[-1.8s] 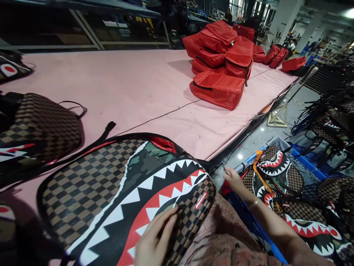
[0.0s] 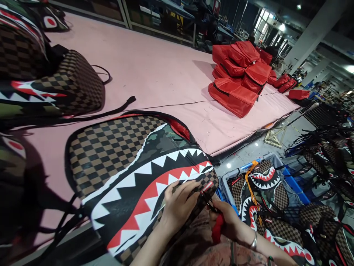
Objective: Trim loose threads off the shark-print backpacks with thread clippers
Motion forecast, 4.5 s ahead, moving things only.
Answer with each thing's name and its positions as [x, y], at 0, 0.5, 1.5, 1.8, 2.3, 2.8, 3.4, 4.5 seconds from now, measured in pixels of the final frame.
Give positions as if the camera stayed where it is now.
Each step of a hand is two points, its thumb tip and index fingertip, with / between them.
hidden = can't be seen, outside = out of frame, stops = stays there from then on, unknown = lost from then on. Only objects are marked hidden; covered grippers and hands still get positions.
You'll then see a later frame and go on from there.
thread clippers with red cloth: [210, 205] [219, 191] [220, 177] [217, 179] [213, 182] [213, 181] [214, 180] [208, 185]
left hand: [195, 194]/[200, 192] [179, 192]/[180, 191] [175, 202]/[176, 195] [174, 205]/[176, 197] [172, 208]/[174, 199] [169, 209]/[172, 201] [168, 209]/[170, 202] [171, 208]/[175, 200]
right hand: [209, 198]/[205, 186] [221, 192]/[217, 190] [223, 177]/[219, 176] [219, 180]/[215, 179] [217, 181]/[213, 180] [217, 181]/[214, 178] [219, 180]/[215, 177] [213, 185]/[208, 184]

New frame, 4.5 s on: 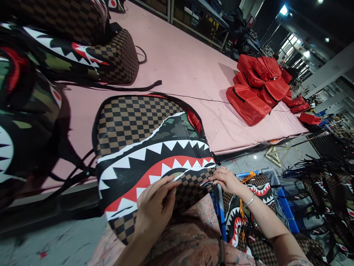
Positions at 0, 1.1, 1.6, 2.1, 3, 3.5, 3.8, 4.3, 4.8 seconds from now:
checkered shark-print backpack: [155, 161] [153, 162] [154, 164] [154, 163] [154, 164] [153, 165] [153, 164] [153, 169] [154, 168]
thread clippers with red cloth: [209, 181] [220, 173] [218, 172] [215, 173] [213, 175] [212, 175] [212, 176] [211, 172] [190, 126]
left hand: [173, 191]/[178, 184] [194, 196]/[198, 192] [194, 197]/[198, 192] [192, 197]/[197, 192] [190, 198]/[196, 193] [190, 198]/[196, 194] [189, 199]/[195, 193] [190, 200]/[195, 193] [180, 208]/[196, 189]
right hand: [213, 182]/[210, 179] [223, 176]/[220, 174] [223, 174]/[219, 172] [219, 176]/[215, 174] [215, 178]/[215, 176] [214, 179]/[214, 177] [211, 181]/[211, 178] [209, 173]/[209, 171] [192, 128]/[192, 125]

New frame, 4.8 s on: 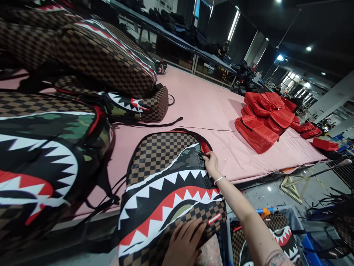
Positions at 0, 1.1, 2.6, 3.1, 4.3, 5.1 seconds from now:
checkered shark-print backpack: [170, 198] [173, 194] hidden [194, 177] stops
thread clippers with red cloth: [204, 155] [230, 183] hidden [181, 223] [168, 223] [177, 211]
left hand: [190, 248]/[207, 225] [182, 237]/[193, 222] [111, 241]/[111, 236] [146, 243]/[139, 224] [144, 234]/[141, 235] [113, 244]/[133, 248]
right hand: [205, 157]/[206, 155] [232, 173]/[232, 175] unknown

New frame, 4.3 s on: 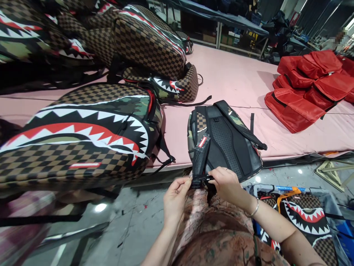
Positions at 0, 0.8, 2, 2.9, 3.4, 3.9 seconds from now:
thread clippers with red cloth: [206, 177] [211, 170] [200, 167] [197, 171] [197, 171] [202, 165]
left hand: [190, 181]/[189, 181] [173, 182]/[185, 188] [189, 176]/[187, 177] [190, 178]/[188, 178] [192, 178]/[189, 179] unknown
right hand: [209, 181]/[209, 177] [210, 173]/[209, 170] [203, 167]/[204, 164] [199, 171]/[199, 168] [201, 172]/[200, 169] [203, 168]/[202, 167]

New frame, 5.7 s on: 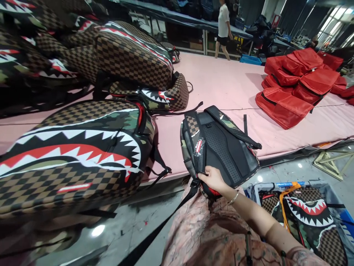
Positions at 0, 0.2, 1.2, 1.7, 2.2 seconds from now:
thread clippers with red cloth: [206, 174] [211, 173] [205, 191] [211, 189] [219, 179]
right hand: [200, 175]/[204, 178] [208, 177]/[209, 172] [216, 191]/[210, 191] [217, 192]/[212, 189] [214, 183]/[214, 177]

